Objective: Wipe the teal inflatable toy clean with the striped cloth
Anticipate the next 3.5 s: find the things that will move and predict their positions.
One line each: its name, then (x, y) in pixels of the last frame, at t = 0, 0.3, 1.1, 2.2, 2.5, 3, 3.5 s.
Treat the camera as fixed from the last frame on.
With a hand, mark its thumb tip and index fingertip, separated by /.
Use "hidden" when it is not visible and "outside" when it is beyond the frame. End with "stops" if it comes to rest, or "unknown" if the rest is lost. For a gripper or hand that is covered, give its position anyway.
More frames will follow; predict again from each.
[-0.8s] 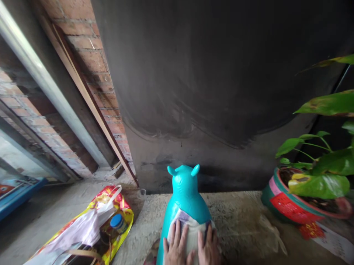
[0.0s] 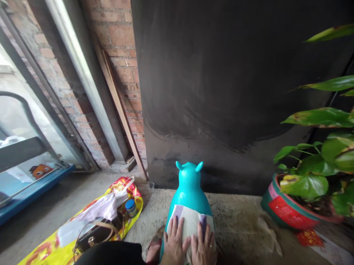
white and purple striped cloth: (190, 225) (190, 229) (190, 230) (190, 221) (189, 210) (188, 216) (190, 215)
left hand: (185, 238)/(181, 221) (185, 243)/(181, 224) (182, 242)/(176, 226) (186, 231)/(181, 215) (185, 216)/(180, 204) (182, 228)/(178, 214) (184, 229)/(179, 213)
right hand: (195, 237)/(199, 225) (195, 240)/(199, 226) (193, 237)/(196, 223) (193, 232)/(194, 225) (193, 210)/(196, 200) (191, 224)/(194, 214) (199, 210)/(201, 201)

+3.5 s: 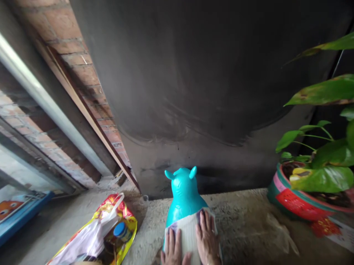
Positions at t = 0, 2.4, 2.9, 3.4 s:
white and purple striped cloth: (190, 233) (190, 248) (189, 237) (186, 234)
left hand: (184, 253)/(177, 232) (182, 263)/(177, 242) (180, 248)/(175, 231) (180, 242)/(174, 227)
right hand: (199, 225)/(201, 212) (197, 257)/(198, 241) (192, 251)/(196, 236) unknown

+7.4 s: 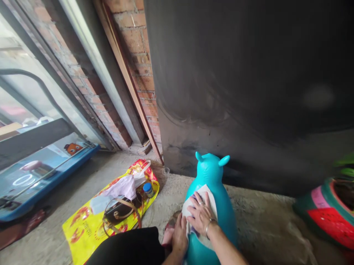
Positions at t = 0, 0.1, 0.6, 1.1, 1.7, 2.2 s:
white and purple striped cloth: (197, 209) (198, 208) (203, 234) (207, 205) (216, 241) (218, 217)
left hand: (185, 216)/(183, 213) (186, 214)/(183, 211) (191, 241)/(186, 225) (200, 204)/(194, 192) (212, 249)/(215, 227) (215, 217)/(217, 202)
right hand: (187, 219)/(187, 213) (187, 215)/(187, 211) (207, 256)/(203, 239) (215, 207)/(210, 195) outside/(230, 263) (227, 216)/(229, 205)

